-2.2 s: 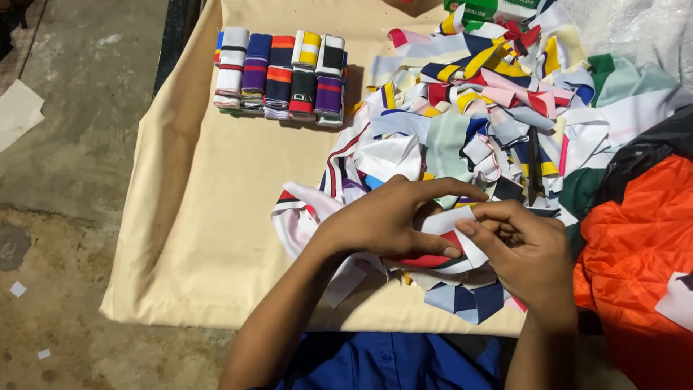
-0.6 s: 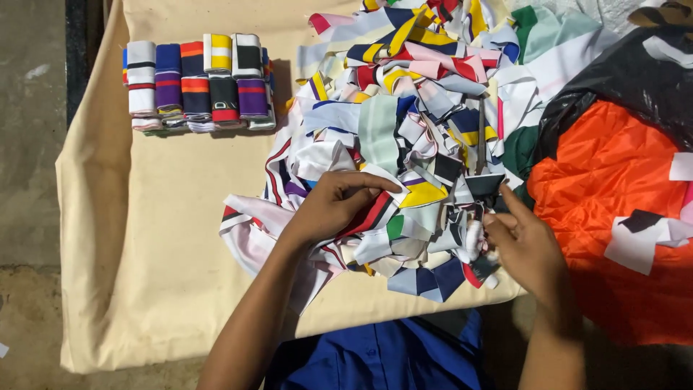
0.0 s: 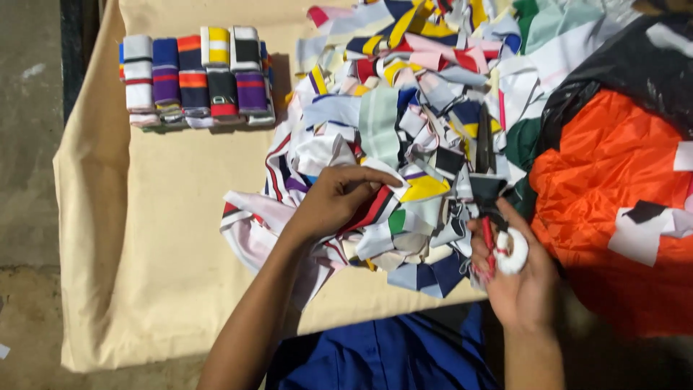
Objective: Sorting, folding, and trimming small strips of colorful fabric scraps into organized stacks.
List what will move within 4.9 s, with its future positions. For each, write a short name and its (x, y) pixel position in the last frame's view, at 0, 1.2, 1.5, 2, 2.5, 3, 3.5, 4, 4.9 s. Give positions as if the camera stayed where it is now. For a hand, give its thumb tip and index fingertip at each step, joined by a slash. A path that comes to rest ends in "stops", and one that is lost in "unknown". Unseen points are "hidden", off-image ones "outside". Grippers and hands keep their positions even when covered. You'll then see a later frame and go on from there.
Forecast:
large black scissors with wrapped handles: (486, 186) (485, 222) (490, 212) (459, 230) (453, 241) (454, 241) (447, 239) stops
white fabric strip with red and black stripes: (370, 206) (355, 201) (350, 203) (354, 195) (345, 202) stops
left hand: (374, 184)/(398, 187) (377, 187)/(387, 182) (374, 191)/(380, 185) (372, 186)/(378, 172) (369, 190)/(375, 176) (365, 190)/(367, 178) (362, 198)/(368, 180) (364, 200)/(368, 181) (364, 203)/(370, 185)
right hand: (521, 233)/(501, 197) (453, 261)/(480, 226) (459, 251)/(489, 218) (455, 292)/(477, 229) (458, 305)/(466, 242) (465, 305)/(461, 240) (463, 302)/(469, 242) (458, 299)/(465, 242) (461, 302)/(463, 247)

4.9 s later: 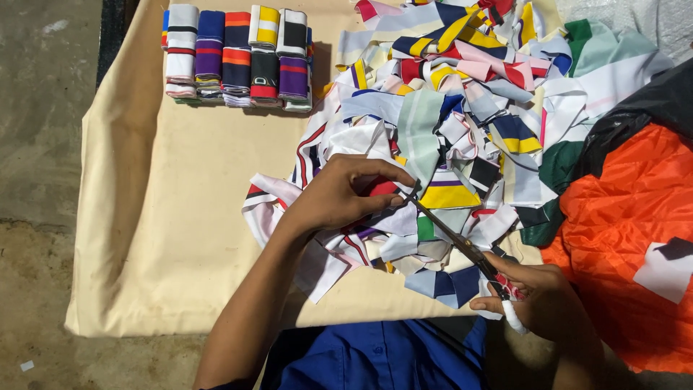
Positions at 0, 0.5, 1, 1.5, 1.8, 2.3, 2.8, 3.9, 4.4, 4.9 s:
left hand: (403, 203)/(412, 185) (403, 206)/(414, 187) (405, 208)/(416, 189) (405, 209)/(415, 189) (407, 211)/(417, 191) (408, 213)/(419, 193) (409, 214)/(420, 193) (413, 220)/(426, 200) stops
right hand: (475, 314)/(485, 260) (473, 313)/(484, 258) (472, 309)/(484, 257) (470, 307)/(482, 255) (470, 308)/(480, 257) (468, 302)/(482, 252) stops

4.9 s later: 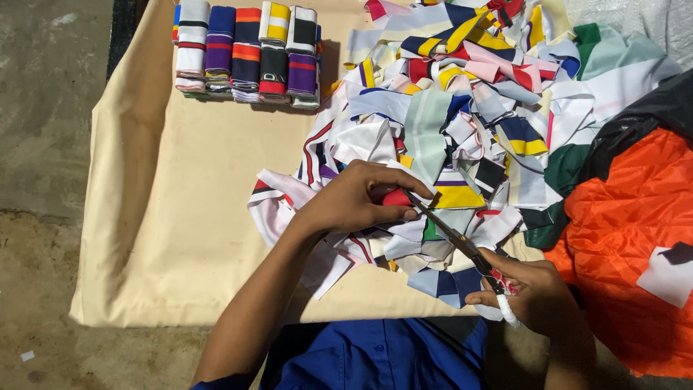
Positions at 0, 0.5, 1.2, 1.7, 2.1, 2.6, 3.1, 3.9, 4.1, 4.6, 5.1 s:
large black scissors with wrapped handles: (468, 248) (470, 245) (471, 246) (477, 250) (470, 242) (470, 244) (468, 243) (482, 228) (483, 209) (472, 208) (505, 190)
white fabric strip with red and black stripes: (396, 199) (382, 204) (383, 205) (395, 205) (389, 203) (394, 201) (395, 201) (392, 190) (393, 192) (399, 201) (427, 226)
left hand: (418, 218)/(430, 198) (396, 176)/(412, 165) (404, 184)/(410, 174) (408, 196)/(415, 182) (408, 188)/(414, 174) (408, 185)/(414, 168) (407, 185)/(413, 168) (398, 165)/(412, 163) (398, 169)/(413, 169) (406, 184)/(422, 184) (438, 213)/(453, 199)
right hand: (468, 302)/(480, 252) (470, 302)/(477, 255) (474, 306)/(487, 250) (482, 312)/(489, 251) (472, 306)/(474, 246) (469, 303)/(475, 245) (466, 301)/(470, 247) (467, 281)/(486, 231) (460, 255)/(495, 208) (457, 255)/(484, 219) (467, 246)/(487, 206)

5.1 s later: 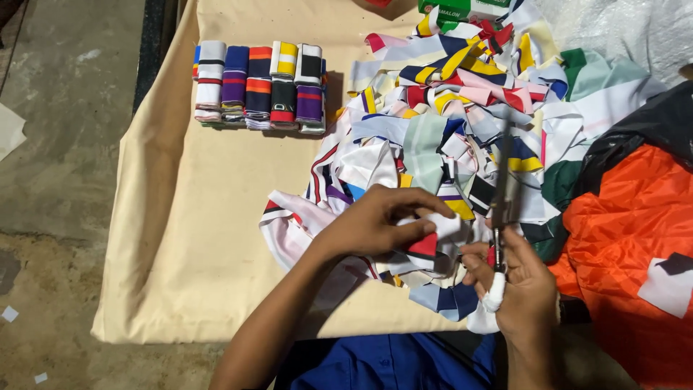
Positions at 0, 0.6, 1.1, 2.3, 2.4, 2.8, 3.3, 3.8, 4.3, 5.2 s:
large black scissors with wrapped handles: (500, 206) (463, 194) (538, 185) (495, 192) (499, 196) (520, 191) (515, 197) (511, 195) (511, 195) (502, 277)
white fabric strip with red and black stripes: (426, 241) (416, 250) (396, 203) (366, 204) (363, 200) (348, 227) (345, 225) (341, 226) (342, 225) (326, 228)
left hand: (435, 228)/(449, 215) (425, 235)/(435, 216) (365, 175)/(379, 167) (418, 227)/(415, 224) (422, 220)/(418, 204) (471, 220)/(477, 182) (455, 233)/(454, 202) (440, 233)/(446, 200) (442, 236)/(452, 212) (432, 215)/(439, 208)
right hand: (466, 260)/(485, 221) (439, 246)/(470, 201) (490, 238)/(530, 202) (474, 251)/(470, 211) (468, 254)/(473, 213) (478, 247)/(492, 222) (479, 244)/(500, 209) (471, 249)/(497, 213) (470, 247)/(498, 211) (465, 330)/(479, 282)

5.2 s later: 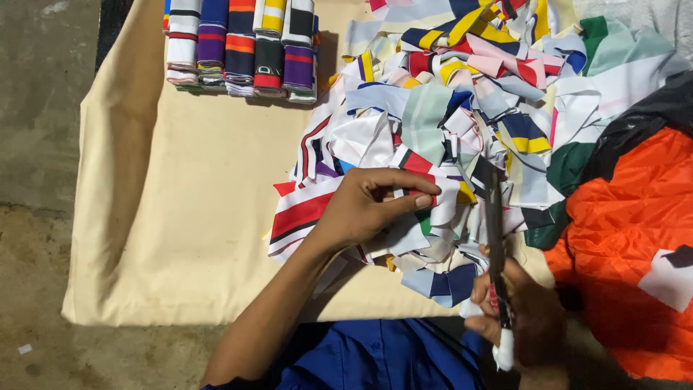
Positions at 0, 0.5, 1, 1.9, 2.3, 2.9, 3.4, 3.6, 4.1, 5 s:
large black scissors with wrapped handles: (497, 265) (457, 275) (456, 270) (456, 270) (456, 267) stops
left hand: (429, 200)/(437, 192) (416, 178)/(417, 161) (415, 178)/(417, 162) (420, 183)/(422, 169) (421, 184)/(422, 166) (418, 182)/(422, 165) (419, 185)/(423, 163) (411, 175)/(420, 164) (419, 183)/(422, 167) (418, 181)/(421, 164)
right hand: (455, 319)/(473, 269) (444, 344)/(449, 283) (441, 339)/(448, 275) (441, 335)/(447, 273) (437, 328)/(448, 270) stops

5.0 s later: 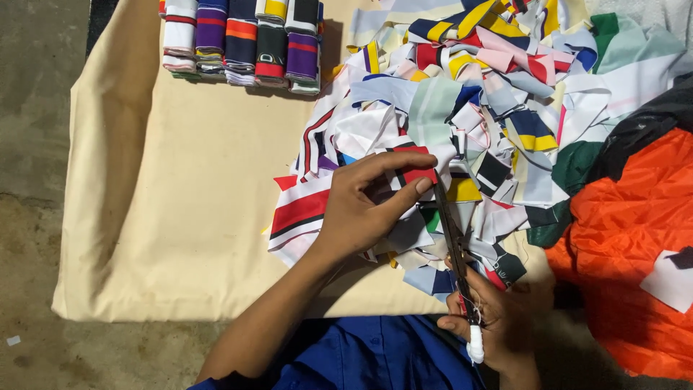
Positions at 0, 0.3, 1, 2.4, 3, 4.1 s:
left hand: (428, 181)/(432, 163) (429, 182)/(432, 164) (432, 184)/(433, 164) (435, 189)/(437, 166) (436, 189)/(434, 162) (440, 196)/(438, 160)

